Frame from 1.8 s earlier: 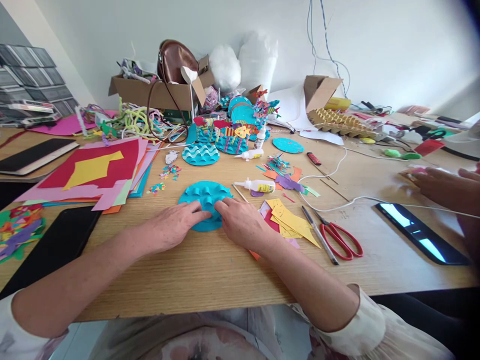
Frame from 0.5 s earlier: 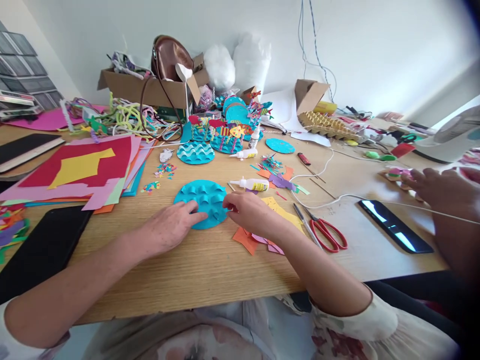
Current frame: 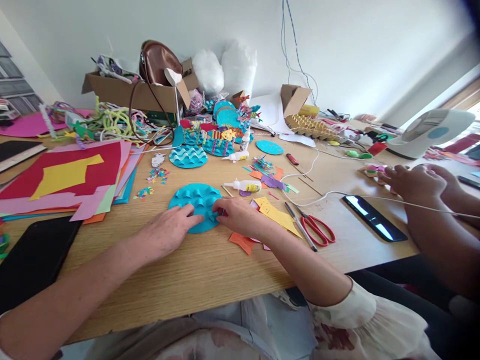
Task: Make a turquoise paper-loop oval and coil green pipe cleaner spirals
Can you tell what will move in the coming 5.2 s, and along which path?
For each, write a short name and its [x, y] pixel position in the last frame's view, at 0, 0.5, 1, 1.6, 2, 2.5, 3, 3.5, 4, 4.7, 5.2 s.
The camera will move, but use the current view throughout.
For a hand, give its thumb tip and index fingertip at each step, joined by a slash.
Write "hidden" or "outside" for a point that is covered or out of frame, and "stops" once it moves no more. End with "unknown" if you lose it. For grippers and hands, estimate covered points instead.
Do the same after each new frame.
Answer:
left hand: [187, 223]/[202, 223] [188, 221]/[200, 225] [198, 222]/[200, 227] [200, 217]/[207, 225] [200, 217]/[206, 224] [198, 219]/[204, 225] [200, 217]/[207, 222] [200, 217]/[210, 222] [197, 215]/[208, 217] stops
right hand: [218, 218]/[212, 214] [226, 212]/[218, 212] [227, 207]/[219, 207] [224, 210]/[218, 214] [222, 212]/[216, 215] [215, 217]/[212, 216] [227, 210]/[220, 210] [222, 211]/[217, 216] [214, 218]/[215, 217] [216, 214]/[214, 212] [219, 211]/[214, 211]

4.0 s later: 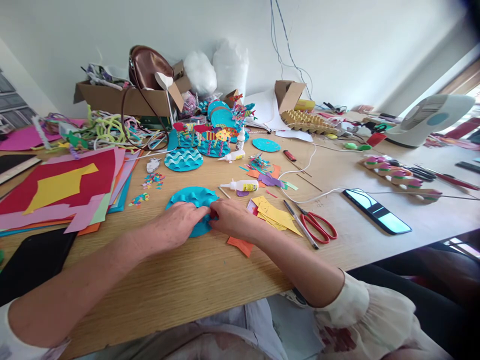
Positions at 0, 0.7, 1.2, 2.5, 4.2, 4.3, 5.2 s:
left hand: [194, 220]/[205, 221] [194, 219]/[204, 222] [194, 219]/[205, 221] [197, 220]/[211, 218] [204, 222]/[212, 225] stops
right hand: [212, 221]/[213, 220] [213, 217]/[211, 216] [216, 214]/[212, 214] [221, 214]/[216, 212] [221, 215]/[215, 211] [223, 215]/[216, 211] [224, 209]/[218, 209]

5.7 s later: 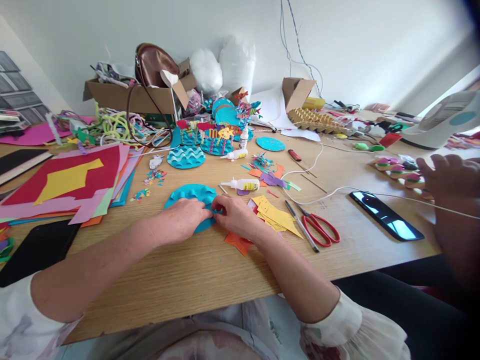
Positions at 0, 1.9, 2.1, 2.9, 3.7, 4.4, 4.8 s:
right hand: [218, 215]/[211, 211] [223, 211]/[215, 215] [223, 212]/[216, 215] [222, 214]/[211, 217] [218, 223]/[202, 223] [217, 222]/[207, 223] [217, 219]/[207, 217]

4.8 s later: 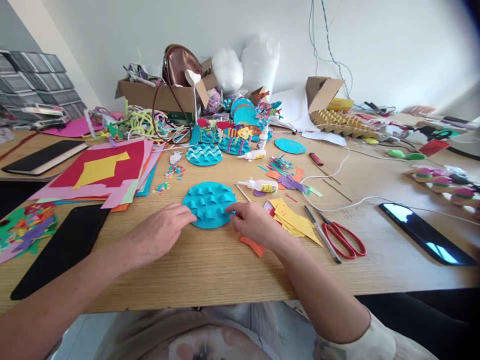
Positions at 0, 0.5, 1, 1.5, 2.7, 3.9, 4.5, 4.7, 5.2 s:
thin pale wooden stick: [245, 195] [245, 195] [245, 195] [245, 195] [245, 195] [253, 197] [256, 206] [257, 217] [247, 221]
left hand: [176, 222]/[197, 225] [178, 228]/[197, 229] [182, 233]/[202, 233] [183, 232]/[200, 227] [183, 237]/[200, 230] [179, 238]/[199, 232] stops
right hand: [234, 217]/[223, 214] [227, 225]/[215, 221] [227, 225]/[217, 217] [215, 234]/[205, 226] [209, 237]/[200, 226] [262, 207]/[262, 208] [273, 216]/[273, 222] [274, 222]/[269, 227] [262, 230]/[261, 239]

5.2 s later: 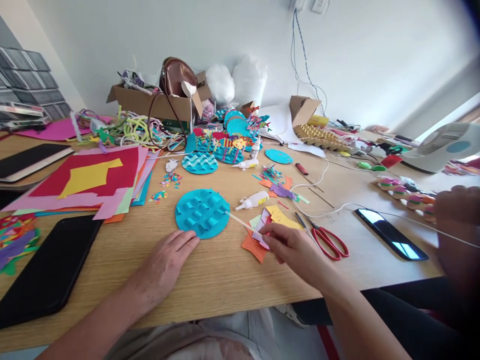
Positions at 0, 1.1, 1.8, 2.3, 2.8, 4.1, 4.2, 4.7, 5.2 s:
thin pale wooden stick: [251, 229] [225, 249] [228, 248] [227, 241] [226, 242] [236, 230] [236, 231] [233, 228] [243, 222]
right hand: [262, 237]/[261, 246] [237, 252]/[231, 261] [243, 254]/[237, 265] [242, 251]/[230, 250] [242, 256]/[228, 253] [252, 244]/[238, 236] [253, 245]/[238, 236] [251, 244]/[232, 234] [259, 235]/[244, 227]

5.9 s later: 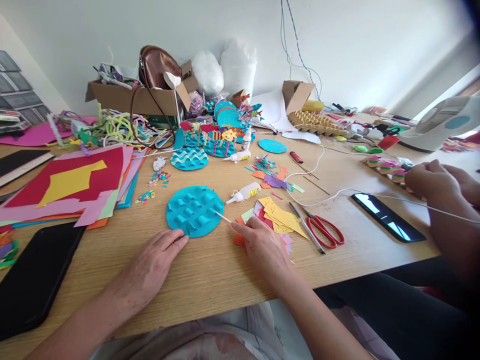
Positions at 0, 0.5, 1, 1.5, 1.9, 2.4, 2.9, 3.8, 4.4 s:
thin pale wooden stick: [230, 222] [230, 224] [239, 218] [230, 226] [222, 227] [222, 226] [218, 236] [211, 239] [215, 239]
right hand: [247, 232]/[231, 228] [244, 237]/[229, 236] [254, 232]/[239, 223] [248, 237]/[232, 230] [239, 238]/[225, 236] [239, 237]/[224, 232] [239, 249]/[221, 239] [231, 256]/[212, 245] [236, 251]/[218, 245]

